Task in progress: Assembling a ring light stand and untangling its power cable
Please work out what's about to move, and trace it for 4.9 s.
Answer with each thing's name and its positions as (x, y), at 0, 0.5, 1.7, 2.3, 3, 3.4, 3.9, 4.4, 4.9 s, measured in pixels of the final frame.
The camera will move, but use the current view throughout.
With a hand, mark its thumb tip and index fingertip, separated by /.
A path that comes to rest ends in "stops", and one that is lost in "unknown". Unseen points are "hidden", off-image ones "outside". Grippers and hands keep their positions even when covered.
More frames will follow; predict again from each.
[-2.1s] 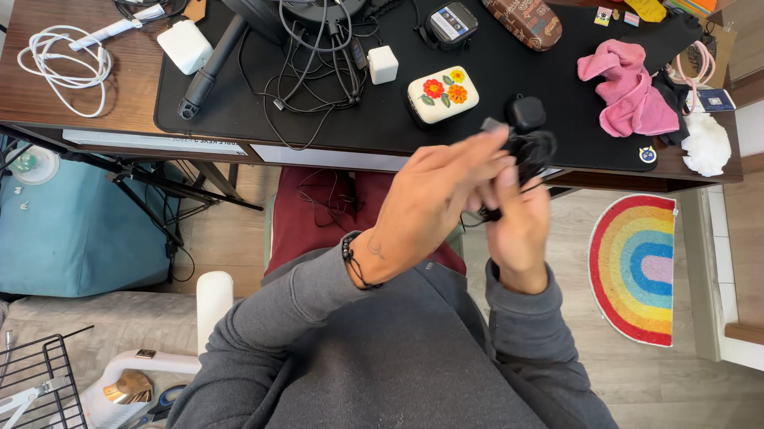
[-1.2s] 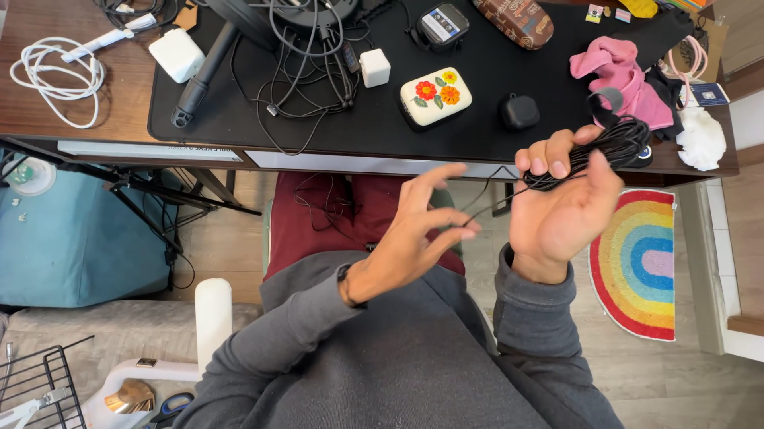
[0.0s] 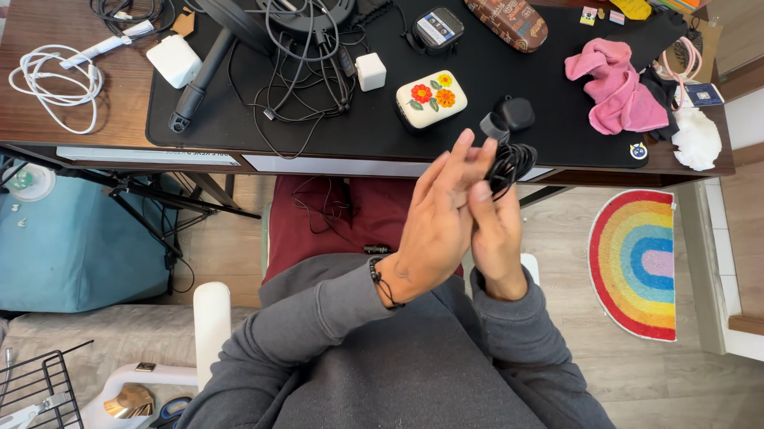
coiled black cable with strap: (506, 169) (533, 168) (518, 178) (496, 186) (486, 196) (554, 179) (450, 213) stops
left hand: (475, 183)/(476, 158) (472, 217)/(432, 166) (484, 212)/(483, 212) (495, 201)/(488, 172) (487, 217)/(468, 192) (477, 231)/(483, 228) (430, 206)/(425, 189) (433, 200)/(424, 158) (413, 249)/(411, 250)
right hand: (480, 186)/(479, 150) (534, 160)/(508, 169) (513, 185)/(498, 195) (471, 203)/(453, 206) (459, 212)/(447, 225) (564, 184)/(547, 197) (439, 220)/(429, 225) (428, 215)/(431, 197) (441, 226)/(430, 217)

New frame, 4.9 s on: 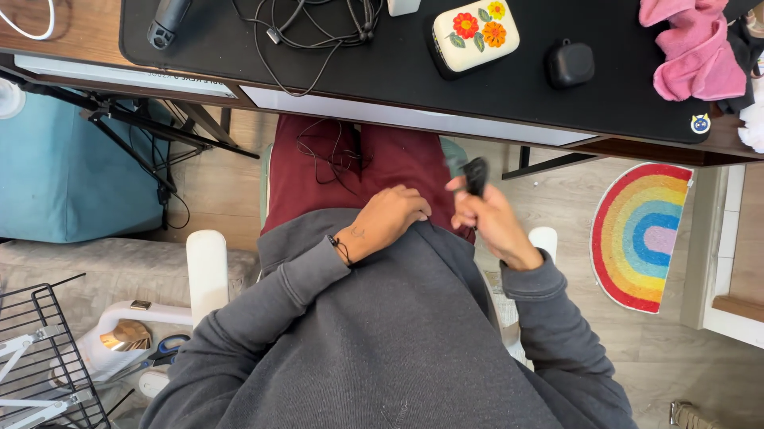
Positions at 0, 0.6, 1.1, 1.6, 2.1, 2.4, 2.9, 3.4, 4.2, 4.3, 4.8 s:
coiled black cable with strap: (475, 181) (441, 198) (459, 188) (462, 198) (460, 191) (462, 186) (451, 200) (456, 200) (458, 190) (462, 185) (450, 222)
left hand: (427, 217)/(424, 218) (409, 192)/(418, 158) (426, 203)/(432, 187) (427, 210)/(408, 190) (434, 249)/(427, 244) (424, 219)/(409, 196) (434, 203)/(431, 206) (436, 199)/(436, 196) (435, 205)/(443, 195) (437, 215)/(444, 204) (474, 211)/(455, 213)
right hand: (461, 196)/(449, 184) (424, 196)/(431, 225) (441, 187)/(443, 207) (430, 198)/(428, 202) (439, 188)/(428, 195) (452, 177)/(460, 209) (471, 188)/(433, 196) (464, 210)/(437, 185) (454, 182)/(435, 191) (454, 174)/(441, 192) (441, 221)/(430, 228)

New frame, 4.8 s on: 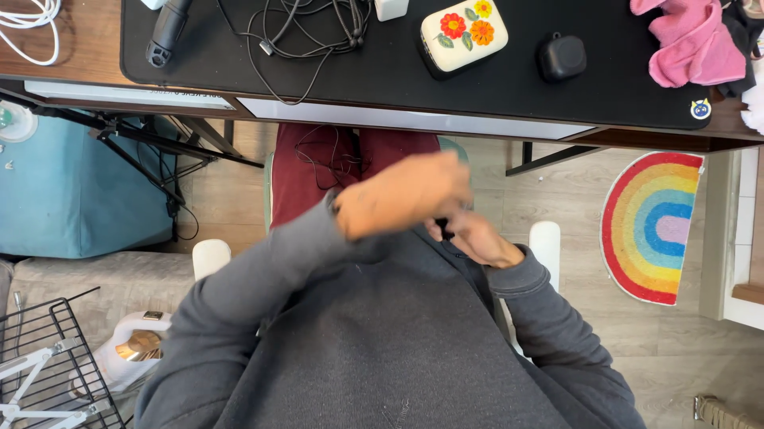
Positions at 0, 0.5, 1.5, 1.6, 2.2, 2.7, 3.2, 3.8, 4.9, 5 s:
coiled black cable with strap: (445, 222) (440, 189) (452, 195) (446, 198) (437, 198) (426, 208) (437, 199) (510, 163) (361, 214) (367, 218)
left hand: (467, 209)/(449, 212) (441, 178)/(453, 158) (424, 202)/(435, 206) (426, 212)/(432, 209) (430, 208)/(441, 212) (435, 219)/(432, 208) (452, 220)/(436, 172) (382, 228)/(404, 188) (344, 185)/(356, 134) (341, 193)/(365, 175)
right hand: (438, 220)/(427, 228) (435, 203)/(458, 164) (452, 196)/(444, 208) (446, 199)/(437, 208) (433, 217)/(412, 215) (437, 223)/(456, 165) (449, 211)/(461, 153) (511, 162)/(497, 147) (360, 208)/(358, 133) (357, 180)/(350, 149)

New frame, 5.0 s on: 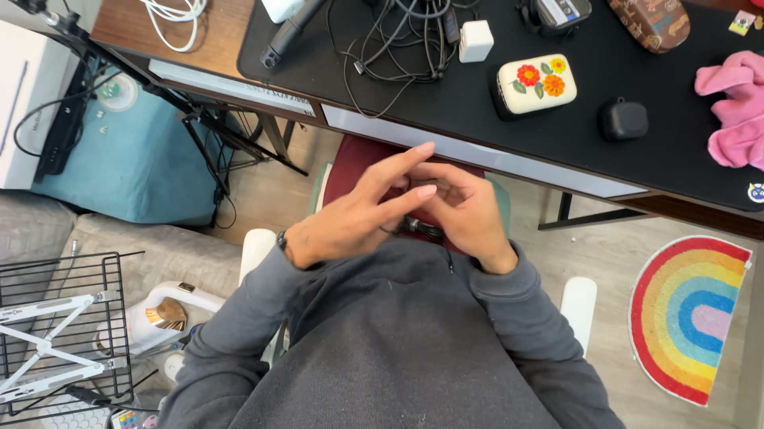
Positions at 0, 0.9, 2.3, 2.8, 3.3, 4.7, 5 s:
left hand: (406, 201)/(436, 187) (363, 180)/(357, 178) (354, 180)/(363, 183) (153, 299)/(132, 252) (213, 159)/(213, 175) (397, 169)/(412, 158) (348, 201)/(373, 206)
right hand: (413, 194)/(412, 166) (449, 183)/(457, 155) (455, 165)/(448, 155) (460, 170)/(445, 160) (477, 176)/(458, 163) (411, 218)/(400, 208) (421, 247)/(421, 211)

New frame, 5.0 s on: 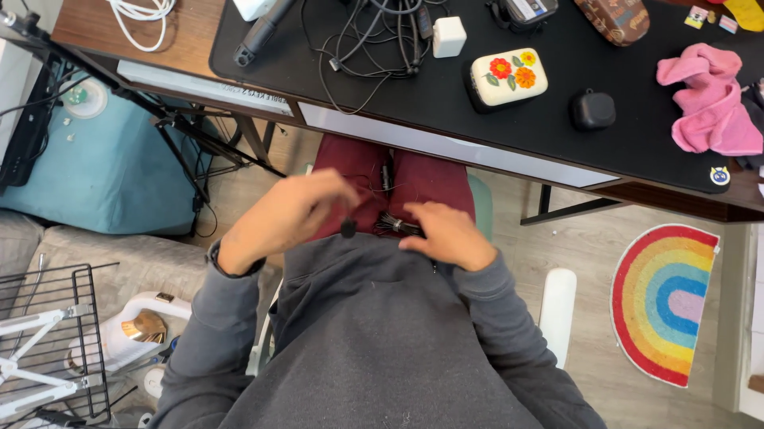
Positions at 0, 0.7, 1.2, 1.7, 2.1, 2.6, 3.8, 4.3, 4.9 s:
coiled black cable with strap: (400, 225) (493, 194) (519, 188) (472, 213) (547, 225) (573, 202) (475, 194) (525, 187) (453, 204)
left hand: (329, 199)/(355, 204) (432, 224)/(447, 212) (404, 197)/(404, 200) (392, 224)/(389, 204) (328, 190)/(337, 186) (283, 227)/(276, 248) (453, 166)/(463, 132) (362, 214)/(370, 211) (436, 192)/(472, 122)
right hand: (405, 244)/(404, 208) (490, 180)/(482, 183) (485, 177)/(490, 169) (438, 238)/(425, 205) (532, 246)/(509, 214) (582, 173)/(579, 146) (433, 203)/(462, 197) (519, 169)/(509, 164) (409, 249)/(438, 215)

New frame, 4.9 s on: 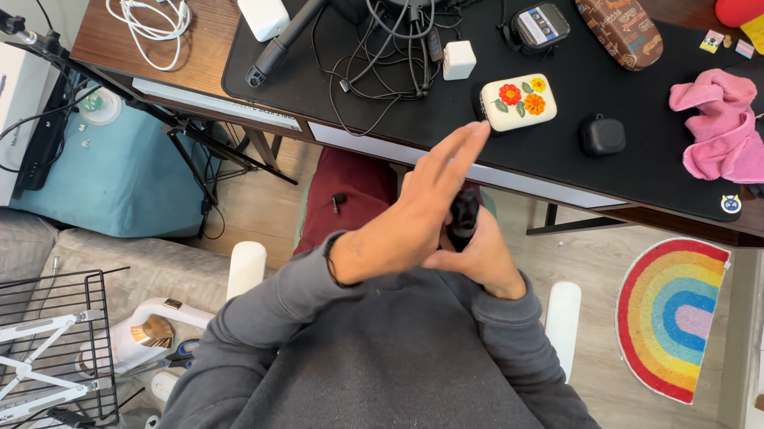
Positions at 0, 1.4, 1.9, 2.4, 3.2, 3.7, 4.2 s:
coiled black cable with strap: (463, 214) (515, 193) (506, 201) (545, 190) (491, 196) (484, 210) (504, 204)
left hand: (447, 203)/(484, 136) (388, 173)/(374, 202) (472, 224)/(475, 144) (454, 246)/(467, 214) (469, 233)/(477, 170) (474, 205)/(486, 139) (442, 233)/(447, 229)
right hand: (418, 258)/(448, 225) (487, 217)/(500, 173) (504, 176)/(481, 194) (606, 187)/(551, 157) (484, 201)/(486, 177) (462, 208)/(452, 218) (472, 199)/(476, 198)

